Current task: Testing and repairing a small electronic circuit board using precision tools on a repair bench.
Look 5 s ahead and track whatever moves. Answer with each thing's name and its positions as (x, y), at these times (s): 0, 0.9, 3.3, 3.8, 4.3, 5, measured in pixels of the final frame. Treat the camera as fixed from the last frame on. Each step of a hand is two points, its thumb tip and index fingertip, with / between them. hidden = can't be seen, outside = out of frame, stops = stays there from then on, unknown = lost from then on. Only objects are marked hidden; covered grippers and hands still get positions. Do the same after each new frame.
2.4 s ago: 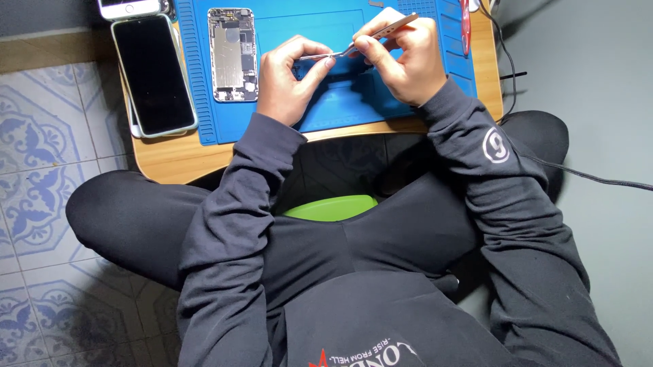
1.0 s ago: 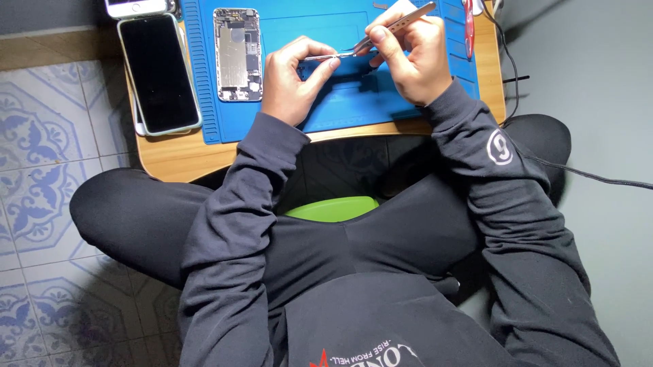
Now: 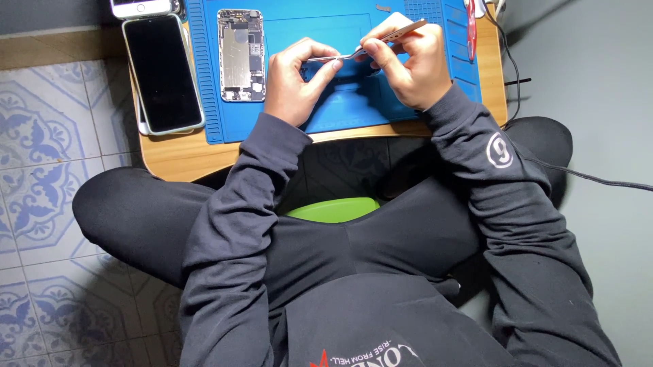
curved metal tweezers: (385, 39) hidden hidden hidden hidden (433, 15)
blue precision screwdriver: hidden hidden hidden (382, 2) (367, 19) (361, 23)
right hand: (366, 40)/(362, 45) outside unknown

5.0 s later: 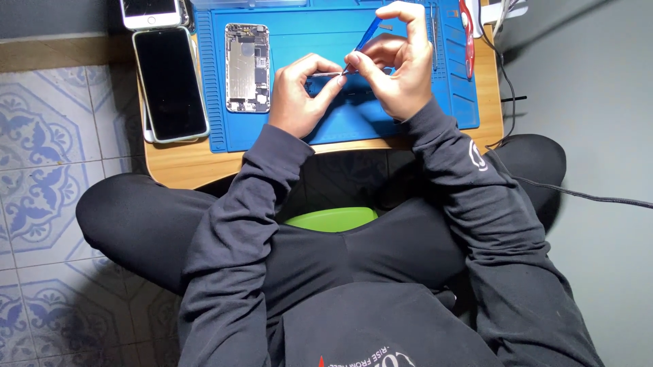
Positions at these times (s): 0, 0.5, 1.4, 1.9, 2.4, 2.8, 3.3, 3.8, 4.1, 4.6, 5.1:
blue precision screwdriver: (364, 41) (369, 37) (370, 38) (371, 38) (363, 45) (362, 45) (354, 49) (349, 46) (352, 52) stops
right hand: (349, 57)/(377, 18) (355, 49)/(387, 16) (354, 50)/(388, 17) (355, 48)/(389, 17) (348, 59)/(377, 25) (346, 59)/(373, 27) (347, 58)/(364, 30) (345, 48)/(352, 25) (347, 44)/(357, 31) (348, 43)/(346, 27) (341, 43)/(350, 34)

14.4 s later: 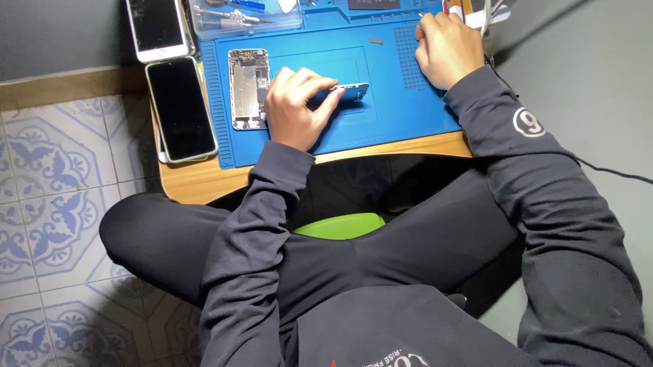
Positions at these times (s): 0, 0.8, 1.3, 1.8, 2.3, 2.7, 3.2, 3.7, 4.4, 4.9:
curved metal tweezers: hidden hidden hidden hidden hidden (386, 38) (380, 53) (374, 87) (371, 90) (373, 80)
tiny metal bracket: hidden hidden hidden hidden hidden (350, 58) (344, 84) hidden hidden hidden
left hand: (343, 86)/(335, 85) (341, 84)/(333, 84) (341, 83)/(333, 82) (341, 83)/(333, 83) (341, 83)/(333, 82) (333, 77)/(332, 68) (337, 79)/(334, 82) stops
right hand: (424, 39)/(425, 35) (403, 3)/(405, 6) (405, 1)/(404, 6) (399, 1)/(402, 4) (399, 1)/(400, 7) (375, 35)/(370, 40) (358, 59)/(357, 62) (353, 88)/(355, 84) (353, 90)/(353, 91) (352, 85)/(352, 77)

